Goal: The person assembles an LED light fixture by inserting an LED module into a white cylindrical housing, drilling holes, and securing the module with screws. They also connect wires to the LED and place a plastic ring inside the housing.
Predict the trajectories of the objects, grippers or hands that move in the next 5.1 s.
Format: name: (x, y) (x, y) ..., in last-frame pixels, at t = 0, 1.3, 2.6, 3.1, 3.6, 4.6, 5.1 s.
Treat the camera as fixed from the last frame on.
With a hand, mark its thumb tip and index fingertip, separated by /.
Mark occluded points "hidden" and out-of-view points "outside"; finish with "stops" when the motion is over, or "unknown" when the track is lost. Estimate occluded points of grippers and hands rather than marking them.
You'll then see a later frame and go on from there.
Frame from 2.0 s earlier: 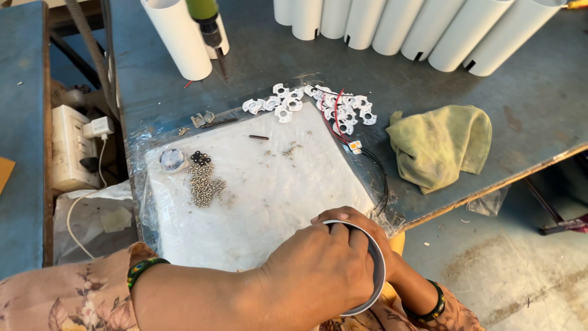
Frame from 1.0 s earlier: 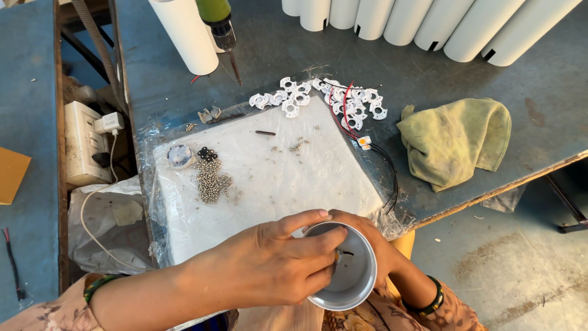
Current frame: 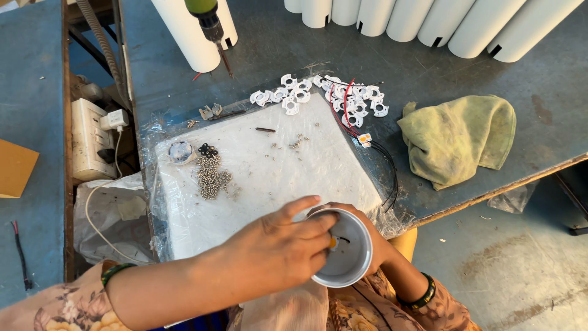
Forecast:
white cylindrical housing: (338, 247) (334, 250) (326, 230) (337, 237) (329, 230) stops
LED module with yellow chip and wires: (332, 243) (330, 242) (318, 225) hidden hidden (324, 225) (326, 226)
left hand: (303, 256)/(310, 254) (294, 270)/(309, 237) (296, 262)/(295, 237) (304, 268)/(306, 245) (302, 253)/(298, 247) (294, 112)/(294, 110) (291, 93)/(289, 93)
right hand: (347, 280)/(330, 209) (347, 282)/(325, 210) (321, 260)/(337, 212) (327, 258)/(340, 214) (314, 259)/(324, 208) (310, 252)/(329, 214) (312, 254)/(330, 215)

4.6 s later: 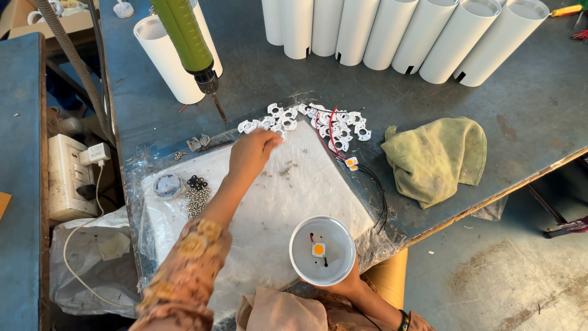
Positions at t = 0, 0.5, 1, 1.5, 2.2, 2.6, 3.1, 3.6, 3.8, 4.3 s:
white cylindrical housing: (322, 250) (324, 252) (327, 251) (329, 259) (332, 259) (328, 262) (329, 267) (332, 277) (333, 276) (332, 268)
LED module with yellow chip and wires: (318, 249) (320, 250) (323, 249) (322, 255) (321, 257) (321, 258) (321, 262) hidden hidden hidden
white plastic retaining ring: (279, 134) (276, 126) (275, 146) (313, 249) (319, 251) (322, 252) (323, 250) (324, 252) (322, 249) hidden
left hand: (282, 140)/(282, 138) (278, 121)/(275, 120) (279, 152)/(275, 134) (286, 267)/(304, 241) (309, 260)/(317, 255) (298, 314)/(300, 273) (298, 269)/(305, 272) (300, 276)/(299, 279) (300, 270)/(302, 271) (308, 280)/(314, 265)
right hand: (306, 278)/(322, 238) (308, 281)/(323, 239) (311, 282)/(314, 257) (317, 282)/(319, 249) (324, 284)/(322, 236) (323, 292)/(319, 232) (324, 297)/(319, 232) (317, 278)/(317, 237) (316, 279)/(320, 234) (312, 300)/(320, 232)

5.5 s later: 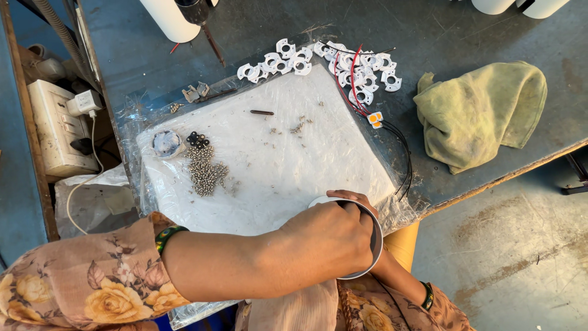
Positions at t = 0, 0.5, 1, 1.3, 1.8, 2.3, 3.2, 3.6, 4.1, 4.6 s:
left hand: (341, 246)/(346, 230) (326, 263)/(329, 248) (310, 247)/(308, 252) (310, 246)/(308, 251) (312, 247)/(312, 250) (307, 251)/(312, 247) (306, 250)/(308, 244) (308, 240)/(311, 239) (306, 243)/(308, 249) (304, 246)/(307, 247)
right hand: (327, 234)/(344, 197) (329, 231)/(328, 204) (324, 239)/(327, 214) (326, 233)/(327, 210) (322, 244)/(323, 214) (324, 232)/(325, 205) (322, 254)/(332, 198) (319, 250)/(332, 197) (319, 253)/(331, 199) (322, 248)/(332, 198)

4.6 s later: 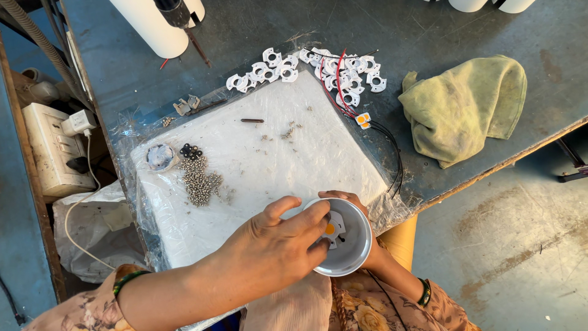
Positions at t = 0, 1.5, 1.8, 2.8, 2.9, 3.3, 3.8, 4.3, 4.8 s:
small silver screw: hidden hidden hidden hidden hidden hidden hidden (275, 189) (270, 206)
left hand: (301, 248)/(304, 249) (246, 168)/(244, 162) (252, 164)/(249, 158) (269, 229)/(285, 216) (210, 243)/(209, 234) (156, 275)/(141, 261) (267, 189)/(265, 183) (266, 190)/(271, 187) (269, 209)/(274, 203)
right hand: (321, 250)/(328, 199) (386, 227)/(389, 193) (442, 271)/(434, 259) (396, 280)/(383, 275) (391, 250)/(385, 243) (406, 256)/(389, 235) (404, 230)/(397, 207) (370, 209)/(365, 190) (357, 215)/(359, 198)

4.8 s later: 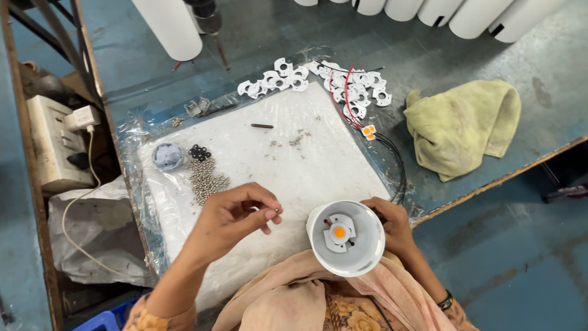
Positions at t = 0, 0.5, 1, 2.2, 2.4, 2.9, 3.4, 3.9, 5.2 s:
white cylindrical housing: (345, 237) (349, 238) (349, 238) (349, 238) (349, 238) (347, 233) (350, 233) (347, 236) (325, 237)
left hand: (276, 213)/(281, 207) (343, 263)/(351, 251) (339, 262)/(347, 249) (337, 251)/(339, 244) (332, 243)/(336, 226) (273, 199)/(274, 194) (273, 202)/(269, 199) (275, 203)/(269, 198) (305, 234)/(303, 232)
right hand: (357, 224)/(359, 208) (358, 223)/(357, 210) (354, 222)/(354, 211) (359, 220)/(359, 206) (358, 220)/(359, 206) (363, 223)/(367, 206) (372, 220)/(373, 207) (359, 225)/(363, 208) (347, 219)/(348, 210)

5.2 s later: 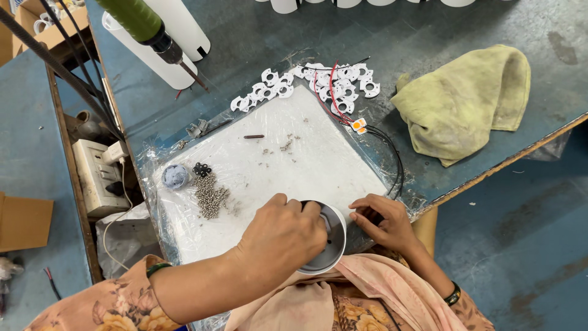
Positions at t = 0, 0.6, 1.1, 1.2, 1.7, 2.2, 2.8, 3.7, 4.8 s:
white cylindrical housing: (317, 237) (317, 237) (337, 232) (341, 231) (337, 218) (335, 225) (332, 229) (334, 229) (328, 230)
LED module with yellow chip and wires: hidden (316, 232) (326, 229) (328, 228) (319, 227) (315, 231) (312, 232) (310, 231) (302, 235)
white plastic retaining ring: hidden (317, 232) (328, 228) (330, 228) (322, 226) (316, 230) (314, 231) (312, 230) (305, 234)
green electric screwdriver: (142, 22) (142, 22) (142, 22) (142, 22) (142, 22) (250, 41) (465, 78) (437, 95) outside
left hand: (300, 236)/(298, 233) (308, 305)/(308, 246) (310, 265)/(317, 243) (311, 256)/(321, 246) (328, 237)/(331, 237) (321, 244)/(325, 241) (311, 251)/(312, 251) (315, 251)/(313, 251) (312, 248)/(312, 247)
right hand: (354, 216)/(353, 207) (355, 215)/(356, 207) (368, 213)/(367, 201) (373, 203)/(370, 196) outside unknown

